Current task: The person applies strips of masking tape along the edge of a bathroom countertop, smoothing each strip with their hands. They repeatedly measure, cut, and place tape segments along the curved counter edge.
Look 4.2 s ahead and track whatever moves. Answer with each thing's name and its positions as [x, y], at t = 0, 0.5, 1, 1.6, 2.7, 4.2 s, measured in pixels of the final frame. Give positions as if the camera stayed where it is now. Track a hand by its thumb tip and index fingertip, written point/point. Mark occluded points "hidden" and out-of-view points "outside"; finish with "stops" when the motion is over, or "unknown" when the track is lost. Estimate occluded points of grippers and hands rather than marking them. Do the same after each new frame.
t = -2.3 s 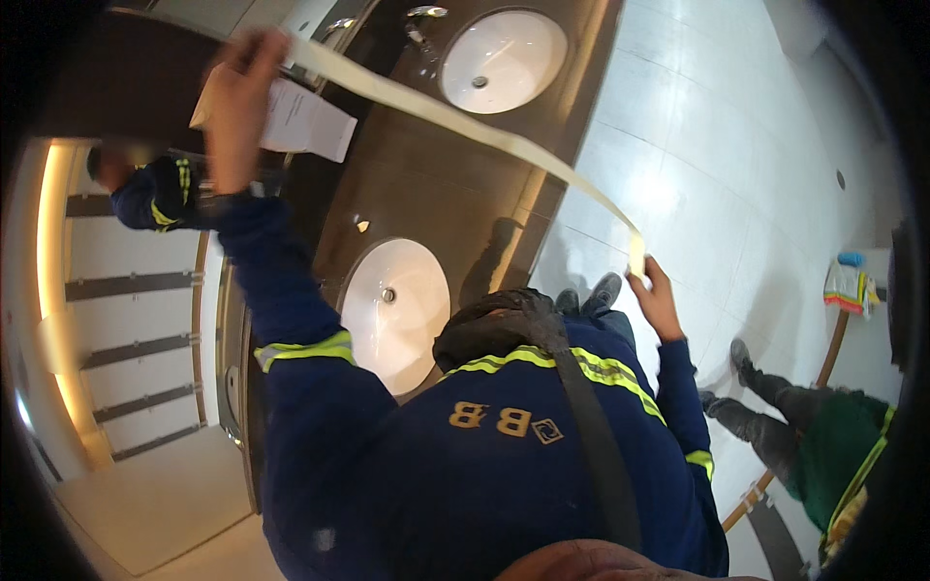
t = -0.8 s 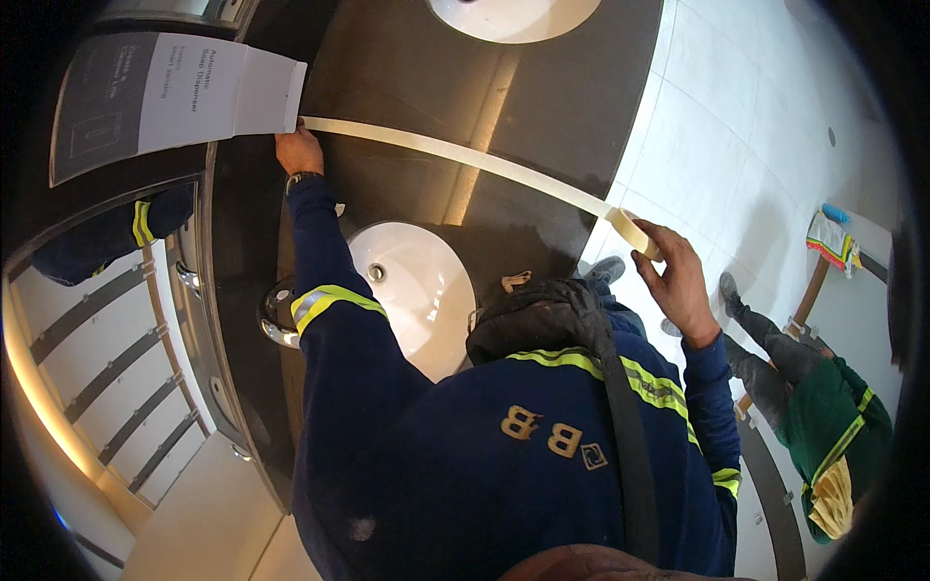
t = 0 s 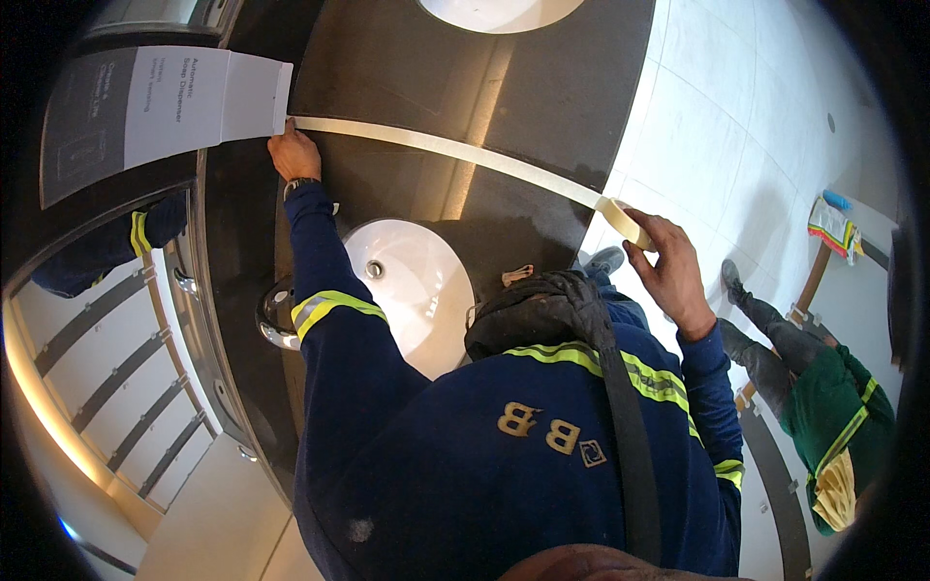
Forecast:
left hand: [296, 130]/[291, 118] [295, 129]/[289, 116] [296, 129]/[290, 114] [296, 131]/[289, 115] [294, 159]/[283, 123] [373, 143]/[340, 123]
right hand: [630, 246]/[631, 210] [629, 247]/[630, 213] [630, 247]/[627, 211] [628, 246]/[627, 209] [620, 220]/[622, 213] [620, 211]/[622, 206]

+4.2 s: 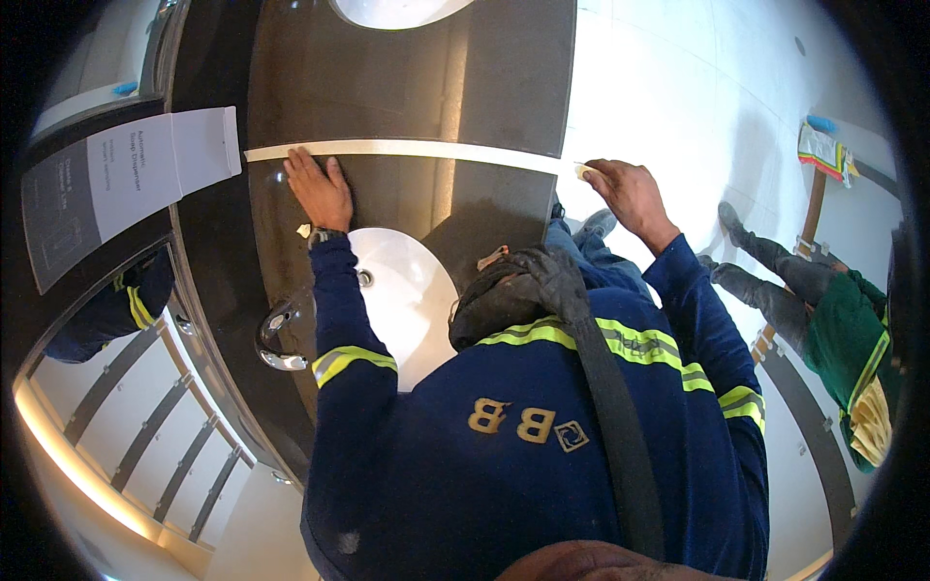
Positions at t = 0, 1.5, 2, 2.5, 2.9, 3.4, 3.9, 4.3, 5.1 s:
roll of masking tape: [584, 171] [588, 172] [589, 172] [588, 172] [563, 166] [565, 171] [580, 173] [565, 165] [566, 169]
right hand: [588, 172]/[591, 167] [584, 172]/[586, 169] [580, 171]/[582, 169] [578, 171]/[577, 164] [560, 172]/[555, 165] [562, 176]/[553, 171] [576, 184]/[564, 174] [566, 182]/[554, 162] [742, 277]/[739, 269]

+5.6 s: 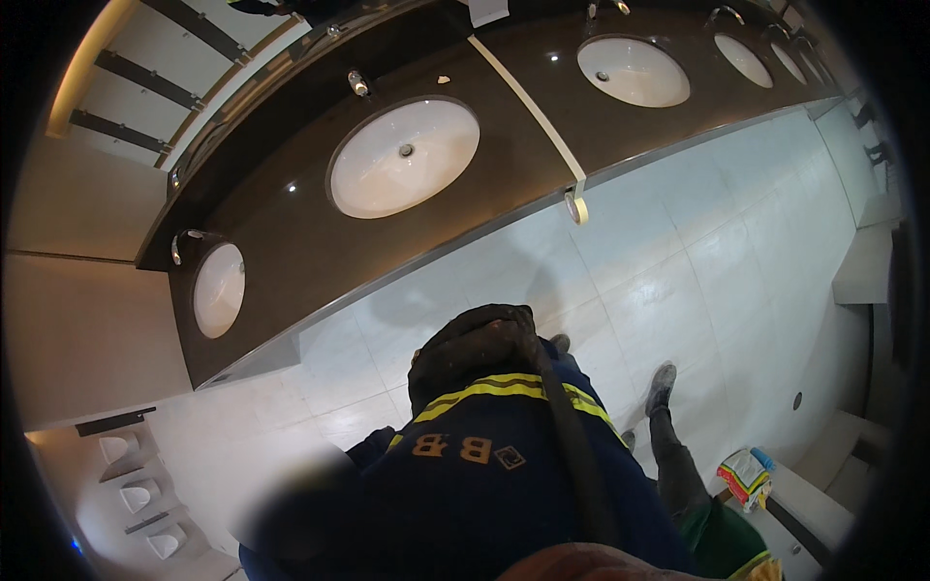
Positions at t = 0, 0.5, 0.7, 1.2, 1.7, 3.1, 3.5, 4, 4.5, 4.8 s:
right hand: [607, 382]/[611, 373] [573, 446]/[584, 438] [564, 446]/[586, 426] [574, 407]/[578, 400] [581, 419]/[581, 412] [576, 234]/[587, 210] [562, 224]/[574, 202] [566, 237]/[572, 213] stops

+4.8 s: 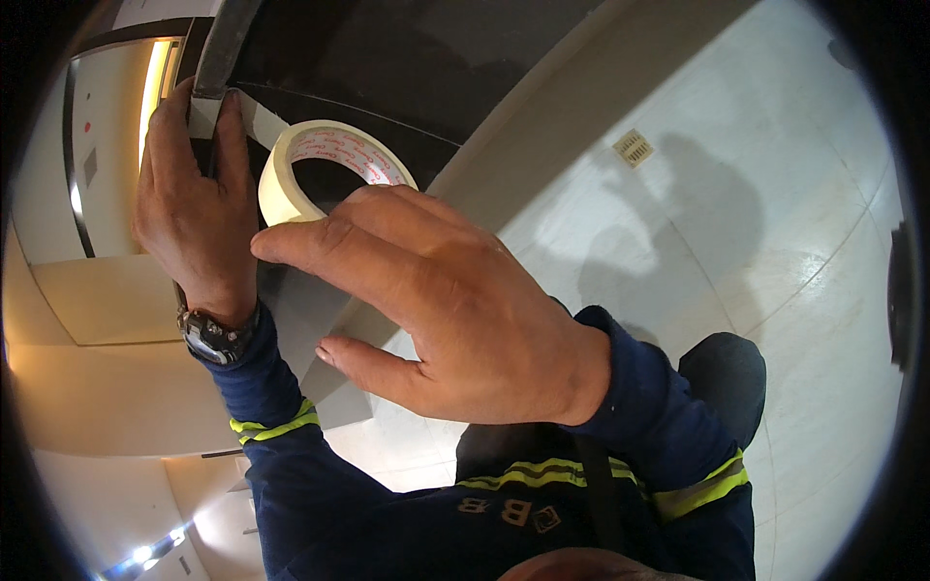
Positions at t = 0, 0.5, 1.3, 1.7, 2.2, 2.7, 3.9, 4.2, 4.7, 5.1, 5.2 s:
roll of masking tape: [337, 186] [382, 192] [546, 219] [535, 221] [540, 217] stops
left hand: [233, 99]/[196, 83] [266, 103]/[238, 89] [269, 102]/[238, 93] [279, 101]/[246, 85] [276, 98]/[244, 70] [276, 92]/[244, 67] [272, 96]/[241, 68] [276, 96]/[244, 69] [273, 92]/[242, 67] [266, 95]/[236, 65] [265, 98]/[235, 67]
right hand: [341, 349]/[286, 245] [403, 249]/[385, 147] [529, 190]/[525, 207] [515, 188]/[512, 208] [522, 185]/[520, 206] [521, 179]/[518, 200] stops

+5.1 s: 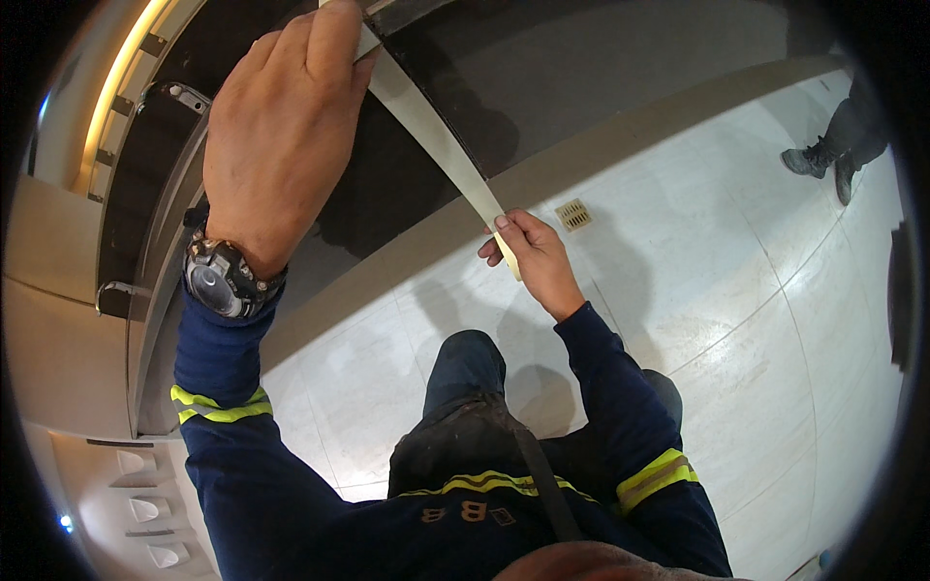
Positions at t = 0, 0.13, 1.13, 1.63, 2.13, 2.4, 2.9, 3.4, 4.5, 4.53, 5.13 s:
roll of masking tape: [509, 251] [509, 252] [496, 237] [490, 234] [498, 235] [509, 257] [495, 244] [476, 245] hidden hidden hidden
left hand: [351, 54]/[350, 7] [346, 56]/[345, 10] [346, 76]/outside [424, 233]/[468, 173] [421, 223]/[477, 182] [427, 224]/[476, 187] [425, 227]/[475, 187] [464, 196]/[482, 139] [290, 557]/[435, 268] unknown
right hand: [499, 217]/[488, 235] [499, 216]/[487, 235] [490, 205]/[478, 219] [484, 207]/[471, 214] [478, 233]/[503, 192] [478, 202]/[486, 179] [472, 193]/[469, 193] [479, 201]/[467, 197] unknown

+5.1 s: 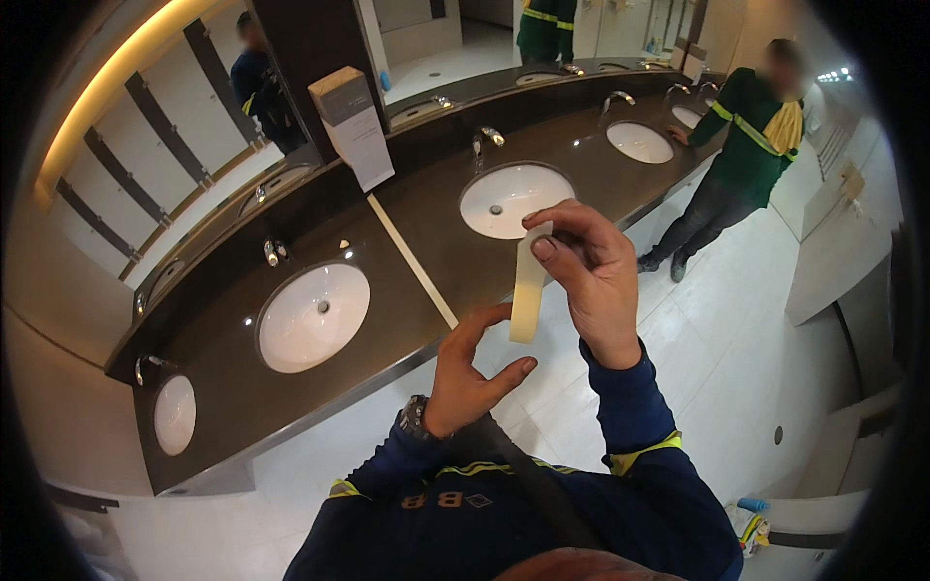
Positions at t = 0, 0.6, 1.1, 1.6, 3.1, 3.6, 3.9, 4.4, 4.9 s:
roll of masking tape: [525, 309] [538, 303] [631, 292] [624, 293] [662, 301] [564, 290] [494, 375] [513, 349] [489, 347]
left hand: [532, 363]/[513, 310] [555, 346]/[538, 294] [631, 314]/[626, 280] [631, 319]/[622, 287] [658, 342]/[667, 307] [583, 309]/[557, 278] [508, 378]/[485, 363] [524, 349]/[502, 349] [498, 343]/[479, 348]
right hand: [532, 244]/[527, 219] [565, 179]/[567, 166] [764, 154]/[759, 149] [735, 191]/[728, 185] unknown

